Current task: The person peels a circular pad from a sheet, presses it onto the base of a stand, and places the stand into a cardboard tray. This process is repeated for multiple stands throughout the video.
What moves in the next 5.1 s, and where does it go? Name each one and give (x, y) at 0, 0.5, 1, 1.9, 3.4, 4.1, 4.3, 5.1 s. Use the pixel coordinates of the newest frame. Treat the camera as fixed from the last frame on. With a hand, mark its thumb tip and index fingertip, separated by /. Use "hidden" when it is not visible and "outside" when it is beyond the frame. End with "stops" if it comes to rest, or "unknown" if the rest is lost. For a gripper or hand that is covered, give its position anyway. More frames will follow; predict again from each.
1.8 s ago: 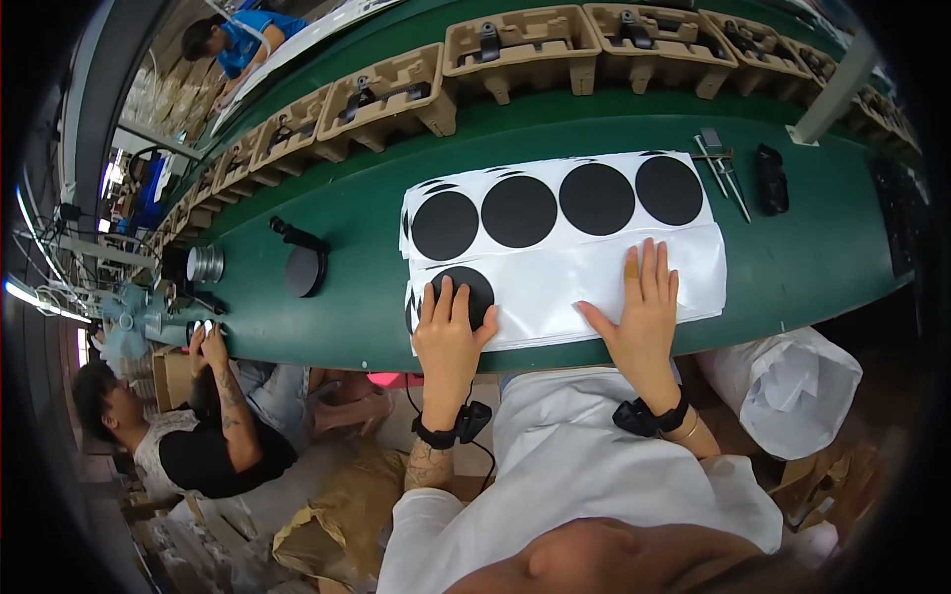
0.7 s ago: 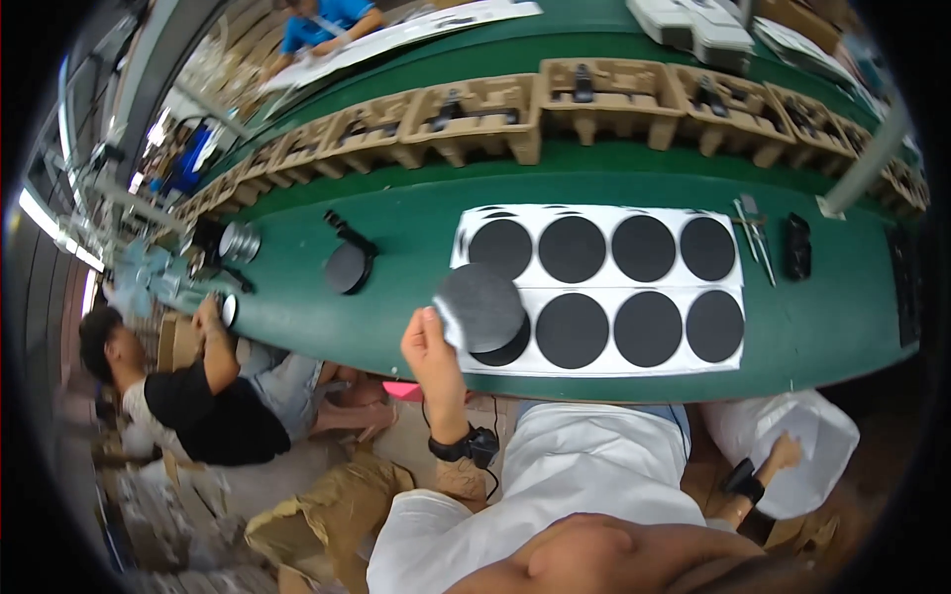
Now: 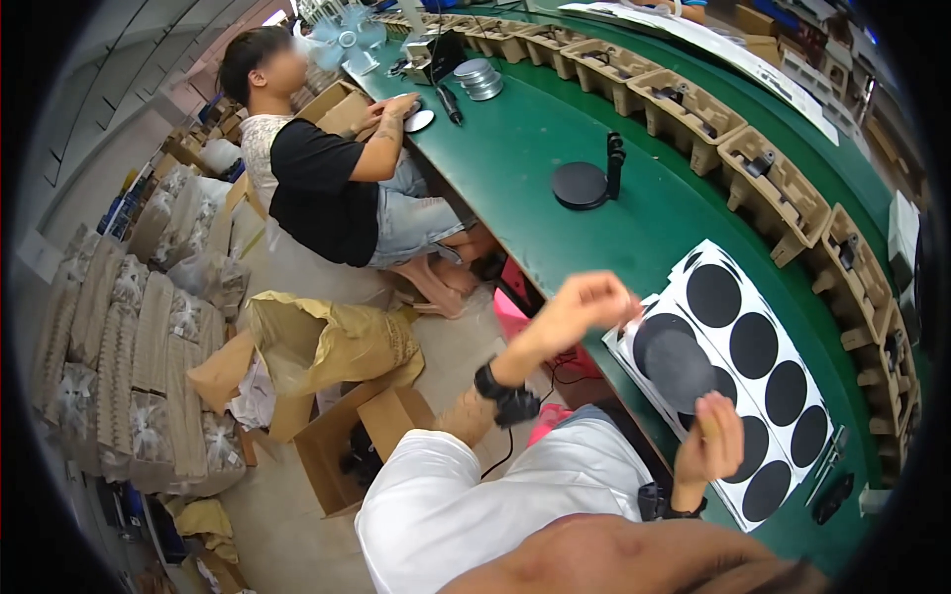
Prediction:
black circular pad: (679, 370) (729, 428) (678, 433) (661, 401) (645, 350) (867, 324) hidden hidden
black round-base stand: (584, 183) (592, 179) (563, 241) (679, 390) (640, 343) (872, 317) (861, 336) (664, 103)
left hand: (625, 296)/(625, 298) (586, 205)/(581, 156) (554, 226)/(580, 195) (636, 341)/(699, 336) (614, 342)/(648, 287) (516, 207)/(504, 170) (490, 180)/(474, 140) (488, 159)/(523, 149)
right hand: (704, 409)/(702, 402) (745, 463)/(751, 451) (700, 459)/(710, 457) (682, 437)/(686, 439) (617, 412)/(633, 397) (880, 324)/(890, 316) (878, 329)/(880, 329) (729, 425)/(727, 398)

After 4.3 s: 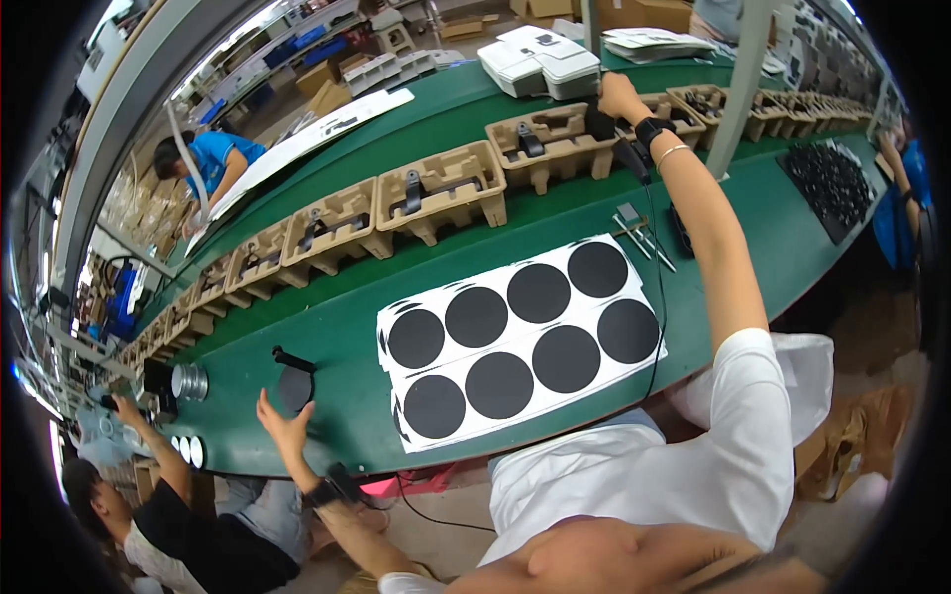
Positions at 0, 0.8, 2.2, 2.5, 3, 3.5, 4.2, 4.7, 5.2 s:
black circular pad: (627, 330) (627, 330) (684, 327) (521, 411) (459, 414) (440, 424) (404, 436) (438, 400) hidden
black round-base stand: (599, 122) (302, 236) stops
black round-base stand: (296, 385) (304, 396) (404, 400) (432, 407) (425, 419) (418, 427) (391, 438) (418, 404) (535, 119)
left hand: (300, 401)/(258, 391) (278, 399)/(285, 363) (369, 412)/(378, 364) (384, 422)/(411, 361) (383, 436)/(405, 367) (385, 454)/(397, 376) (381, 459)/(374, 380) (436, 447)/(445, 375) (296, 473)/(265, 459)
right hand: (604, 95)/(605, 92) (612, 293)/(586, 289) (704, 313)/(709, 308) (562, 399)/(571, 389) (499, 408)/(511, 400) (492, 418)/(505, 410) (468, 428)/(485, 395) (479, 406)/(463, 379) (540, 100)/(539, 79)

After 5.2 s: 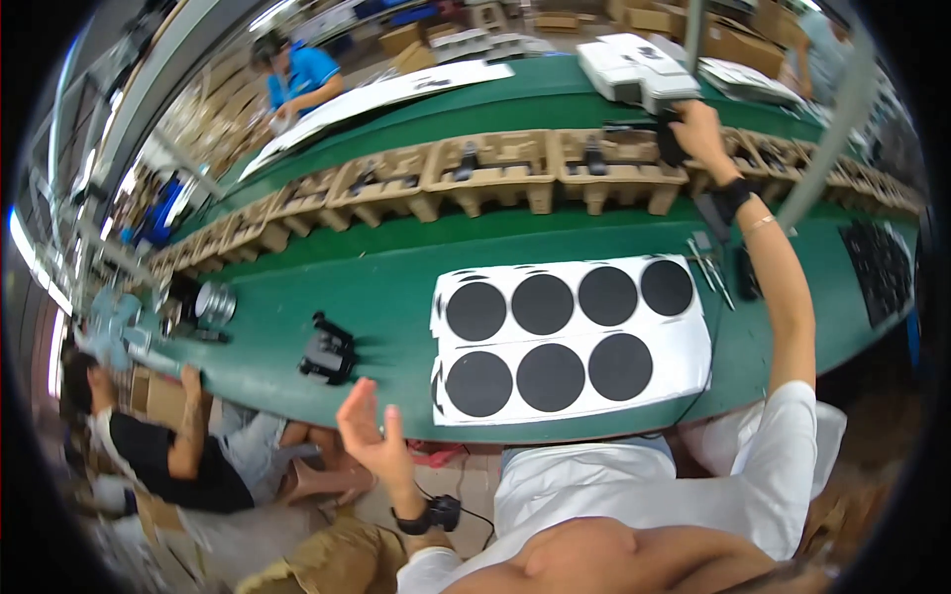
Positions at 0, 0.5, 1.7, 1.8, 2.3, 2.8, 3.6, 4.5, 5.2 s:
black circular pad: (666, 287) (666, 287) (614, 301) (615, 299) (683, 289) (530, 390) (495, 392) (471, 388) (464, 406)
black round-base stand: (667, 137) (680, 139) (623, 162) (623, 162) hidden hidden hidden hidden hidden
black round-base stand: (327, 353) (327, 353) (448, 336) (445, 335) (439, 330) (491, 357) (472, 387) (458, 388) (451, 405)
left hand: (394, 408)/(363, 388) (332, 381)/(285, 343) (425, 334)/(437, 318) (421, 332)/(438, 318) (414, 323)/(435, 315) (432, 371)/(489, 311) (428, 407)/(479, 328) (471, 430)/(435, 357) (471, 444)/(428, 382)
right hand: (674, 123)/(676, 106) (685, 126)/(693, 114) (614, 294)/(594, 277) (614, 295)/(595, 282) (715, 294)/(713, 279) (570, 389)/(580, 382) (544, 392)/(551, 387) (452, 408)/(478, 325) (448, 386)/(457, 348)

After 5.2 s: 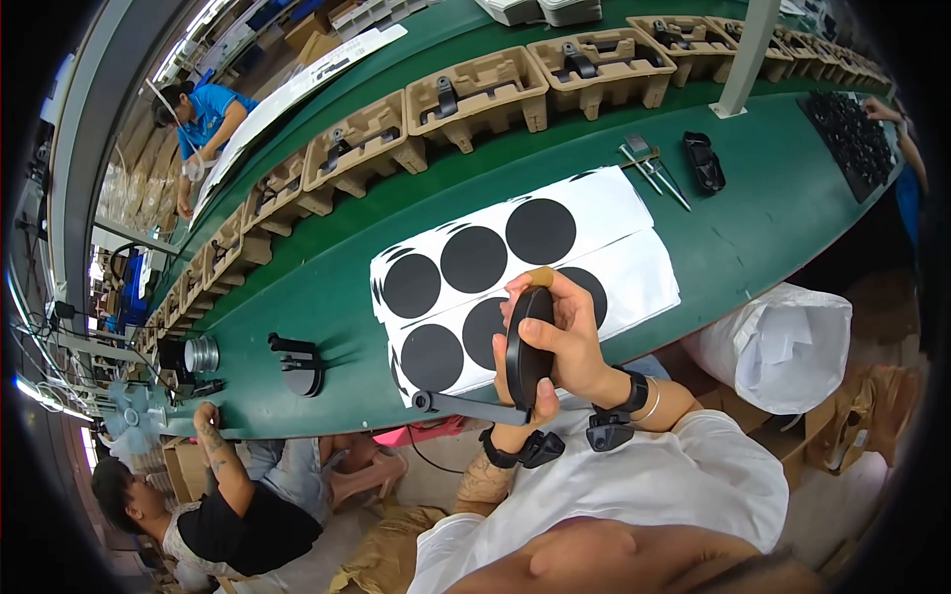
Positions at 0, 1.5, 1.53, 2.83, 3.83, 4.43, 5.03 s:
black circular pad: (535, 346) (534, 51) (536, 45) hidden hidden hidden hidden
black circular pad: (584, 294) (584, 294) (584, 294) (476, 343) (392, 379) (369, 386) (373, 456)
black round-base stand: (526, 349) (530, 48) (532, 43) (462, 80) hidden hidden hidden
black round-base stand: (302, 371) (302, 371) (302, 371) (418, 366) (393, 360) (391, 371) (407, 420)
left hand: (545, 383)/(481, 333) (283, 384)/(235, 394) (285, 385)/(238, 389) (401, 396)/(391, 331) (325, 379)/(362, 312) (313, 386)/(345, 318) (318, 457)/(348, 367)
right hand: (518, 329)/(508, 287) (542, 30)/(545, 8) (539, 25)/(542, 7) (494, 335)/(475, 320) (457, 356)/(467, 342) (439, 363)/(450, 356) (451, 424)/(472, 418)

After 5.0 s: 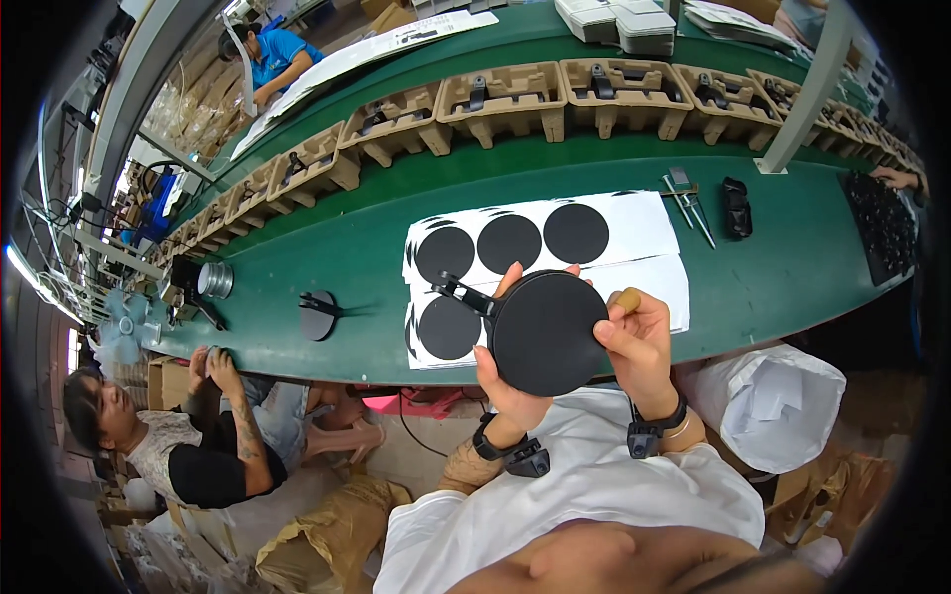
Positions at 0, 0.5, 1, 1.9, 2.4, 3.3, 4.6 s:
black circular pad: (550, 333) (540, 344) (487, 342) hidden hidden hidden hidden
black circular pad: (575, 233) (575, 233) (575, 233) (575, 233) (575, 233) (542, 242) (485, 313)
black round-base stand: (539, 330) (535, 344) (486, 347) (574, 80) (548, 88) hidden hidden
black round-base stand: hidden hidden (285, 335) (285, 335) (293, 316) (436, 248) (435, 292)
left hand: (468, 341)/(511, 262) (532, 395)/(508, 279) (451, 384)/(452, 278) (280, 351)/(227, 341) (304, 345)/(280, 301) (440, 240)/(421, 226) (367, 287)/(413, 234)
right hand: (595, 328)/(614, 324) (585, 343)/(603, 343) (571, 332)/(601, 307) (575, 51)/(583, 47) (539, 114)/(564, 109) (532, 223)/(504, 216) (481, 294)/(494, 294)

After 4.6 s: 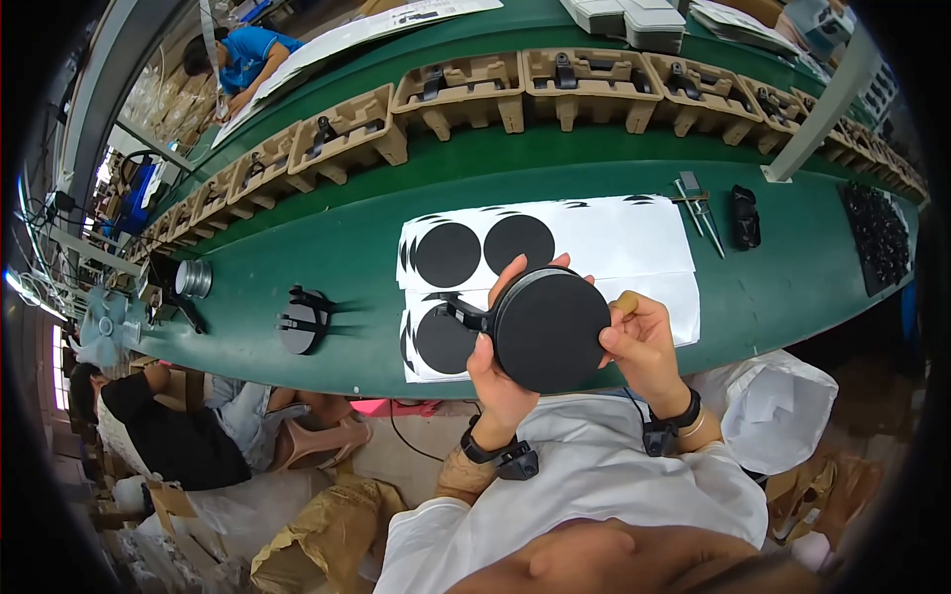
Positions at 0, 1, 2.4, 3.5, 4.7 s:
black circular pad: (553, 331) (521, 327) hidden hidden hidden
black circular pad: (519, 244) (519, 244) (519, 244) (515, 214) (641, 221)
black round-base stand: (541, 325) (506, 329) (515, 69) hidden hidden
black round-base stand: (302, 327) (302, 327) (302, 327) (345, 255) (334, 260)
left hand: (478, 331)/(521, 256) (518, 374)/(479, 275) (249, 351)/(217, 337) (348, 244)/(351, 223) (319, 243)/(337, 237)
right hand: (600, 329)/(612, 327) (543, 319)/(559, 308) (509, 51)/(516, 49) (449, 222)/(416, 215) (599, 242)/(600, 235)

